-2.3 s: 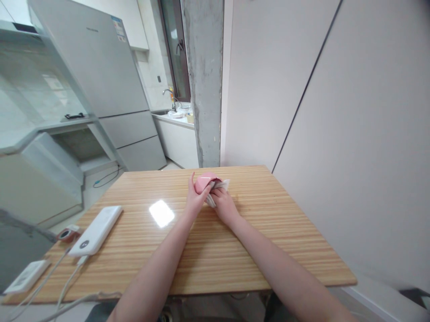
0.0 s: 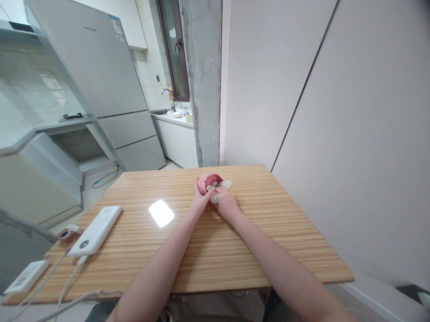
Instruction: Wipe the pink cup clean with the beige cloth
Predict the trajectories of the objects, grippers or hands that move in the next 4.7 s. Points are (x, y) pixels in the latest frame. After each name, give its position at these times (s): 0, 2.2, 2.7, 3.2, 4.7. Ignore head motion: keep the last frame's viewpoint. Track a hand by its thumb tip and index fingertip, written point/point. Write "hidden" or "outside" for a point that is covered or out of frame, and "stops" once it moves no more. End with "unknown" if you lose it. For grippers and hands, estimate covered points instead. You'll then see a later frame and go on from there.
left hand: (211, 187)/(200, 178) (201, 180)/(210, 179) (200, 180)/(205, 179) unknown
right hand: (213, 198)/(209, 194) (218, 193)/(213, 185) stops

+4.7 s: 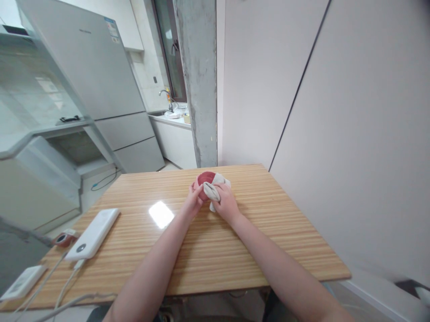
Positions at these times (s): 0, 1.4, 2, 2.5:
right hand: (211, 197)/(207, 187) (222, 185)/(221, 174) (222, 184)/(219, 178) (219, 186)/(214, 182)

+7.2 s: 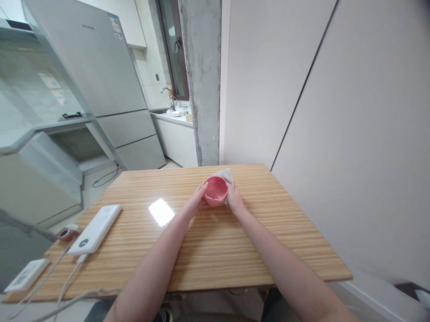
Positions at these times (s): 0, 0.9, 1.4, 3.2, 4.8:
pink cup: (215, 191) (207, 189) (210, 190) (202, 183) (267, 177)
beige cloth: (226, 179) (215, 202) (218, 201) (214, 201) (214, 195)
left hand: (208, 183)/(211, 184) (201, 181)/(206, 181) (201, 180)/(209, 182) (190, 177)/(196, 176) (214, 208)/(217, 206)
right hand: (225, 181)/(221, 179) (218, 184)/(213, 184) (219, 184)/(215, 184) (218, 186)/(217, 185) (258, 179)/(270, 177)

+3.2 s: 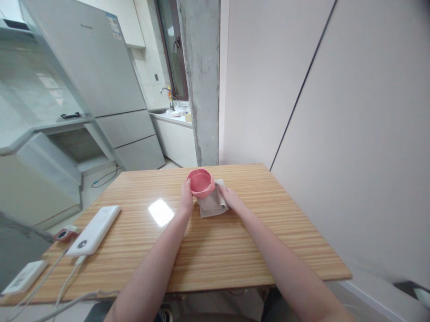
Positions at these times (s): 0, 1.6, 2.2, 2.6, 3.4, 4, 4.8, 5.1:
pink cup: (201, 183) (266, 177) stops
beige cloth: (213, 201) (214, 195) (208, 194) stops
left hand: (189, 177)/(195, 176) (213, 208)/(216, 206) (196, 183)/(196, 184) (186, 189)/(182, 186) (183, 194)/(179, 190) (181, 193)/(179, 193) (182, 191)/(183, 191) (180, 189)/(180, 191)
right hand: (218, 185)/(216, 185) (257, 179)/(269, 177) (222, 206)/(225, 205) unknown

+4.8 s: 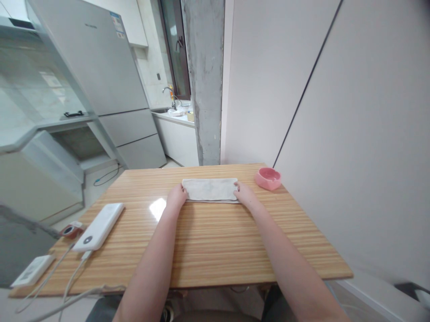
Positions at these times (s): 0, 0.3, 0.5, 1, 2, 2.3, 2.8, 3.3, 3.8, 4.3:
beige cloth: (210, 191) (211, 191) (210, 191) (209, 189) (213, 192) (232, 203) (292, 210) stops

